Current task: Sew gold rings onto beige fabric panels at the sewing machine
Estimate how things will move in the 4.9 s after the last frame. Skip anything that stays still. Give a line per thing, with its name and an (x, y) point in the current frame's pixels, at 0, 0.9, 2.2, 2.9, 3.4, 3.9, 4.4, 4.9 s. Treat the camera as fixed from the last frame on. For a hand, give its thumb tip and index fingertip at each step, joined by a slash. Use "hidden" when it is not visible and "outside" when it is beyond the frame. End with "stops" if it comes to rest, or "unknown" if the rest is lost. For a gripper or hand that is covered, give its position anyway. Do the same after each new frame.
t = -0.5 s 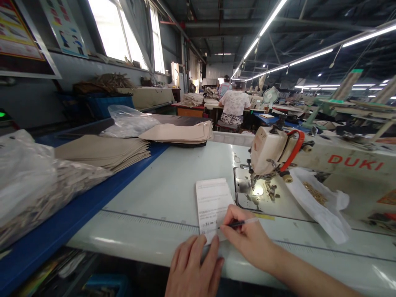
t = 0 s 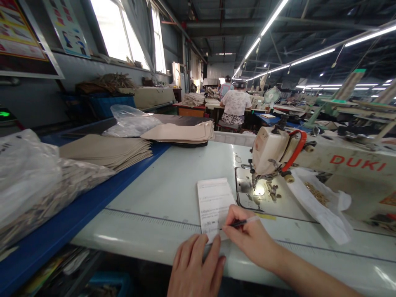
black pen with clear barrel: (239, 223) (240, 223) (241, 222) (257, 236) (263, 251) (263, 256) (270, 246) (270, 246)
left hand: (217, 258)/(219, 239) (216, 256)/(218, 239) (215, 256)/(217, 239) (216, 258)/(219, 238) (217, 258)/(219, 238) (237, 267)/(232, 243) (253, 259)/(244, 234) (250, 255)/(243, 234)
right hand: (226, 229)/(231, 232) (226, 228)/(232, 231) (229, 227)/(233, 230) (243, 225)/(233, 227) (251, 239)/(237, 239) (252, 248)/(238, 244) (257, 240)/(248, 239) (257, 238)/(249, 237)

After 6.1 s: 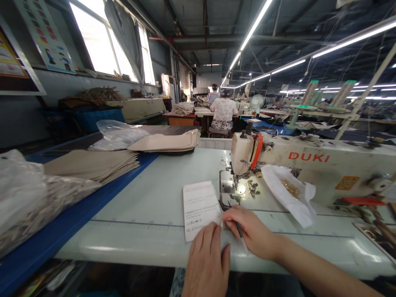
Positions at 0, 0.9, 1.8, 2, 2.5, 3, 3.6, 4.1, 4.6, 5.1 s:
black pen with clear barrel: (239, 231) (236, 232) (236, 198) (236, 199) (240, 205) (238, 212) (237, 215) stops
right hand: (231, 223)/(224, 228) (233, 230)/(226, 230) (224, 196)/(223, 204) (223, 202)/(227, 205) (225, 210)/(230, 211) (226, 219)/(230, 218) (226, 220)/(229, 221) stops

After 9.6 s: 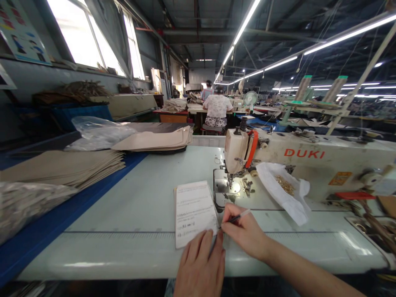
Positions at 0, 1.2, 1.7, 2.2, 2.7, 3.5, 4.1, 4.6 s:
right hand: (224, 227)/(229, 229) (222, 227)/(227, 229) (223, 227)/(227, 229) (223, 229)/(228, 231) (222, 228)/(227, 229) (222, 229)/(227, 230) (225, 224)/(229, 226) (224, 219)/(230, 222)

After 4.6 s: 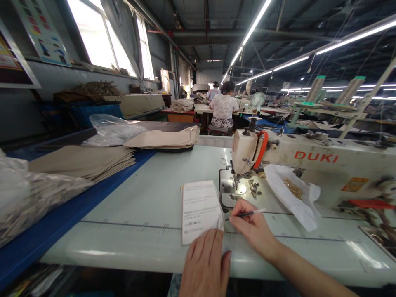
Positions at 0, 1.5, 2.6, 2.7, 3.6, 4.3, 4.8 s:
black pen with clear barrel: (246, 214) (223, 221) (225, 220) (225, 220) (233, 222) (222, 244) (186, 235)
left hand: (227, 252)/(224, 234) (224, 257)/(227, 244) (224, 257)/(227, 243) (223, 257)/(227, 243) (223, 260)/(227, 241) (218, 240)/(221, 250) (182, 263)/(180, 252)
right hand: (230, 218)/(236, 221) (214, 229)/(216, 230) (216, 226)/(219, 227) (216, 227)/(218, 228) (224, 214)/(214, 207) (220, 236)/(204, 222) (220, 227)/(203, 203)

